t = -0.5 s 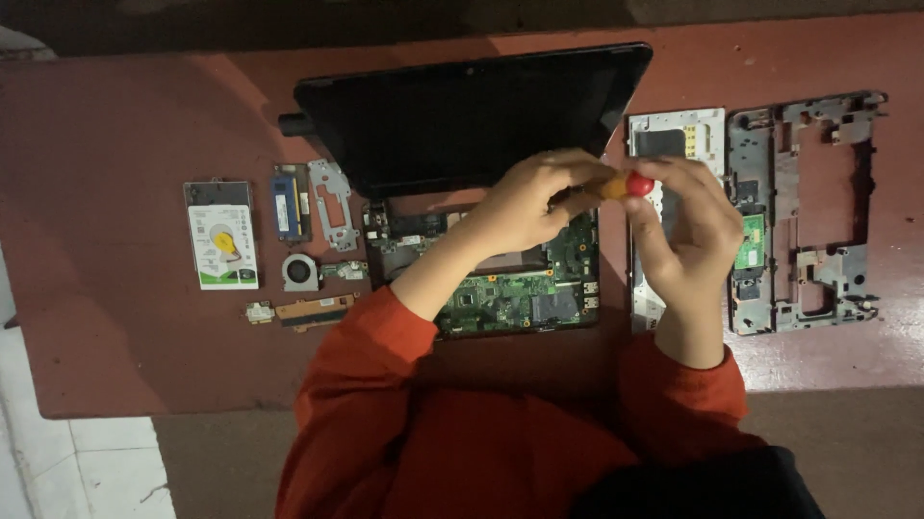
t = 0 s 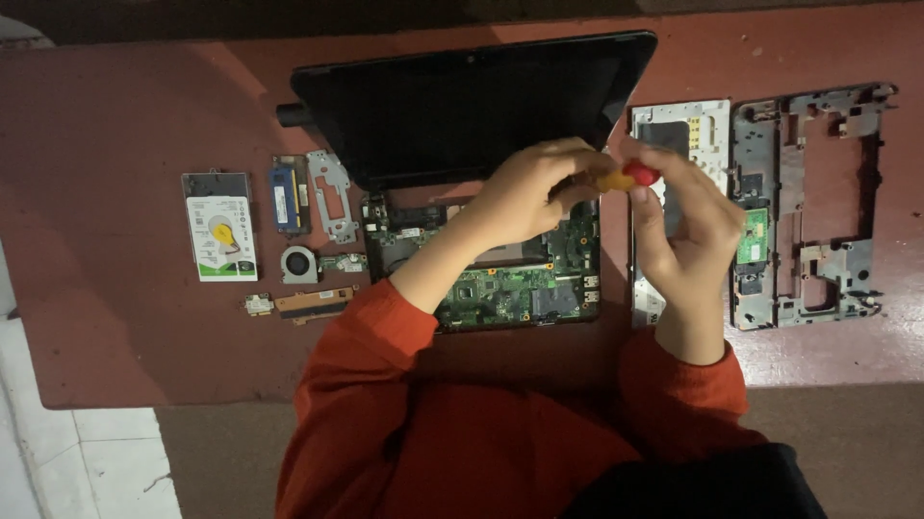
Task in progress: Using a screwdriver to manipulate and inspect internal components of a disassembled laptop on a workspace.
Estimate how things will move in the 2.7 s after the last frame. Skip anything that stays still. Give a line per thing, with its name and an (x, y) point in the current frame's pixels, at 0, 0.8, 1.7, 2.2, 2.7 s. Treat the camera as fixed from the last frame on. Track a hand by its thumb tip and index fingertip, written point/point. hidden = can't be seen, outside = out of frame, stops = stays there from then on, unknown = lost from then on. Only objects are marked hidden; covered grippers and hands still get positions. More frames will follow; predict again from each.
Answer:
yellow screwdriver with red cap: (615, 180) (622, 196) (601, 266) (588, 276) (637, 308)
left hand: (599, 199)/(613, 172) (600, 206)/(608, 183) (585, 294)/(590, 268) (580, 298)/(583, 280) (613, 313)/(612, 306)
right hand: (634, 185)/(638, 152) (622, 226)/(610, 182) (702, 314)/(696, 292) (708, 303)/(700, 296) (634, 326)/(644, 295)

